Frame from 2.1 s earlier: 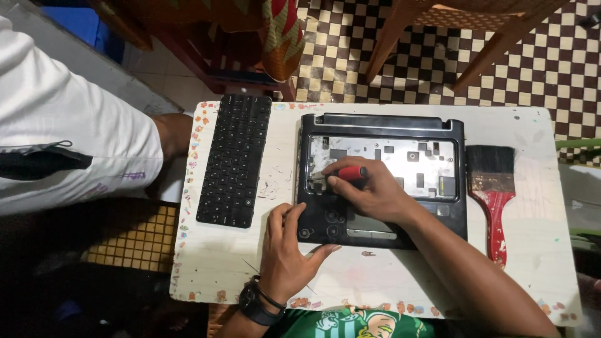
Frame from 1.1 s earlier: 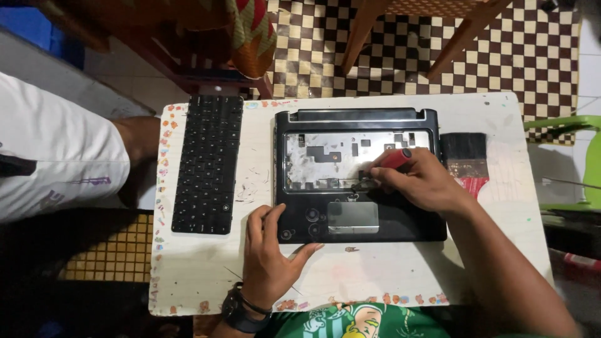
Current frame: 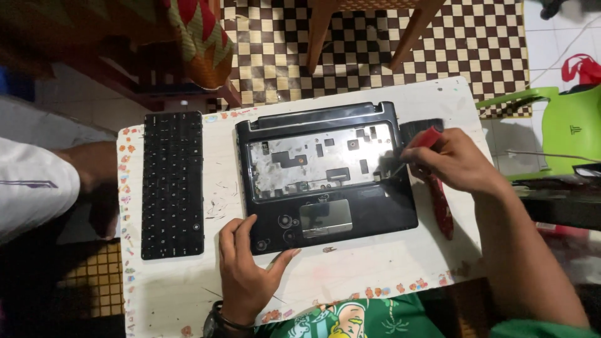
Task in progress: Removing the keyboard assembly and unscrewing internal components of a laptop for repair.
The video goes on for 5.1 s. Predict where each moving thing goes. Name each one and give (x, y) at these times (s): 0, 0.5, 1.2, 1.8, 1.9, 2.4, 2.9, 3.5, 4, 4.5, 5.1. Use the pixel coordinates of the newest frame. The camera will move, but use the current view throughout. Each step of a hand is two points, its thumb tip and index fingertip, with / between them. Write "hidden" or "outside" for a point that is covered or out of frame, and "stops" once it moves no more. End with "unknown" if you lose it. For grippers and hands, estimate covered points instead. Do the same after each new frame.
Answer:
small red-handled tool with grey end cap: (419, 145) (419, 120) (418, 117) (407, 128) (405, 134) (393, 134) (402, 127) (405, 126) (411, 124) (410, 128) (406, 130)
right hand: (409, 152)/(404, 162) (405, 127)/(413, 141) (402, 121)/(402, 125) (392, 132)/(390, 125) (389, 135)/(384, 130) (379, 138)/(373, 132) (385, 131)/(378, 130) (387, 131)/(380, 127) (393, 127)/(386, 127) (391, 130)/(384, 129) (390, 131)/(387, 132)

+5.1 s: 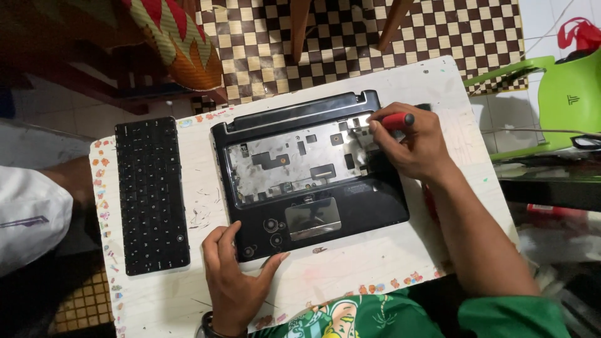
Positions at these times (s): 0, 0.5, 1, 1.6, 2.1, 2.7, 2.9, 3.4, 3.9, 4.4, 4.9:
small red-handled tool with grey end cap: (388, 122) (383, 126) (380, 129) (378, 137) (372, 138) (370, 132) (363, 134) (373, 125) (360, 132) (340, 135) (335, 142)
right hand: (371, 125)/(369, 126) (366, 128)/(361, 122) (363, 133)/(358, 127) (361, 141)/(356, 133) (355, 143)/(349, 136) (353, 140)/(355, 141) (349, 139)/(352, 138) (357, 132)/(357, 138) (346, 140)/(343, 135) (328, 142)/(325, 137) (322, 149)/(317, 141)

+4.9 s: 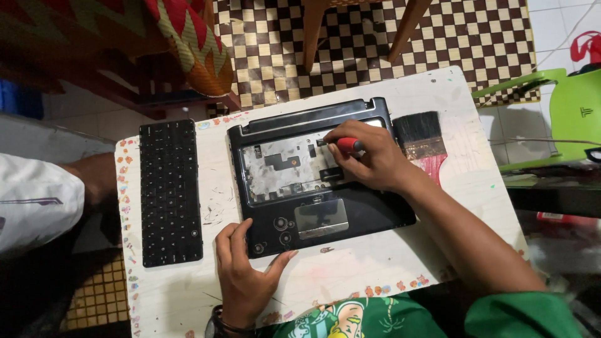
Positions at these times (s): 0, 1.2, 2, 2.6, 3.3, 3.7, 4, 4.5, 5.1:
small red-handled tool with grey end cap: (344, 144) (340, 123) (341, 130) (336, 143) (327, 146) (330, 138) (328, 139) (390, 110) (406, 124)
right hand: (332, 150)/(327, 142) (328, 132)/(326, 133) (324, 138)/(321, 138) (324, 152)/(318, 149) (314, 158)/(318, 158) (319, 148)/(319, 143) (316, 151)/(321, 155) (372, 115)/(367, 118) (388, 128)/(387, 130)

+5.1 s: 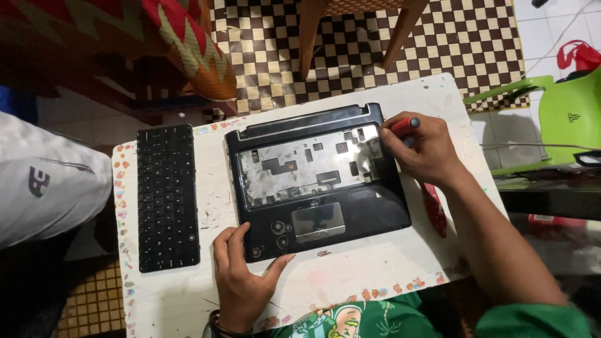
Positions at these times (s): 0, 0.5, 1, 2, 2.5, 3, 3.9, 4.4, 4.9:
small red-handled tool with grey end cap: (400, 129) (401, 127) (398, 131) (395, 131) (396, 135) (382, 158) (373, 150) (380, 154) (371, 150)
right hand: (382, 133)/(382, 135) (386, 133)/(383, 136) (382, 133)/(379, 138) (380, 135)/(381, 140) (380, 138)/(381, 143) (367, 163)/(365, 165) (359, 157)/(365, 160) (365, 162)/(363, 166) (358, 158)/(364, 161)

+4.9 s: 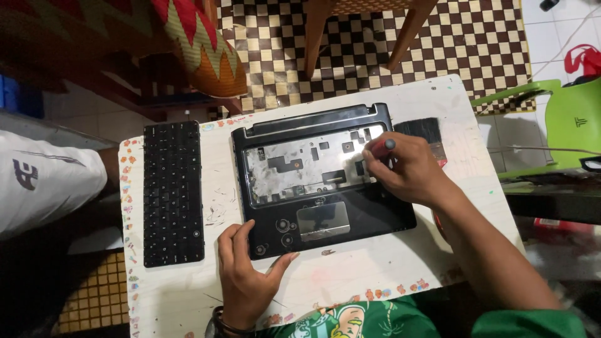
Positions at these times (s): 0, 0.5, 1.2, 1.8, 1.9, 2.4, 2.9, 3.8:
small red-handled tool with grey end cap: (377, 150) (386, 154) (384, 150) (361, 166) (354, 168) (360, 169) (365, 159) (360, 155)
right hand: (364, 158)/(370, 160) (371, 163)/(373, 169) (368, 160)/(367, 162) (348, 173)/(346, 172) (340, 176)/(338, 173) (346, 178)/(341, 176) (354, 174)/(350, 172) (349, 167)/(348, 171)

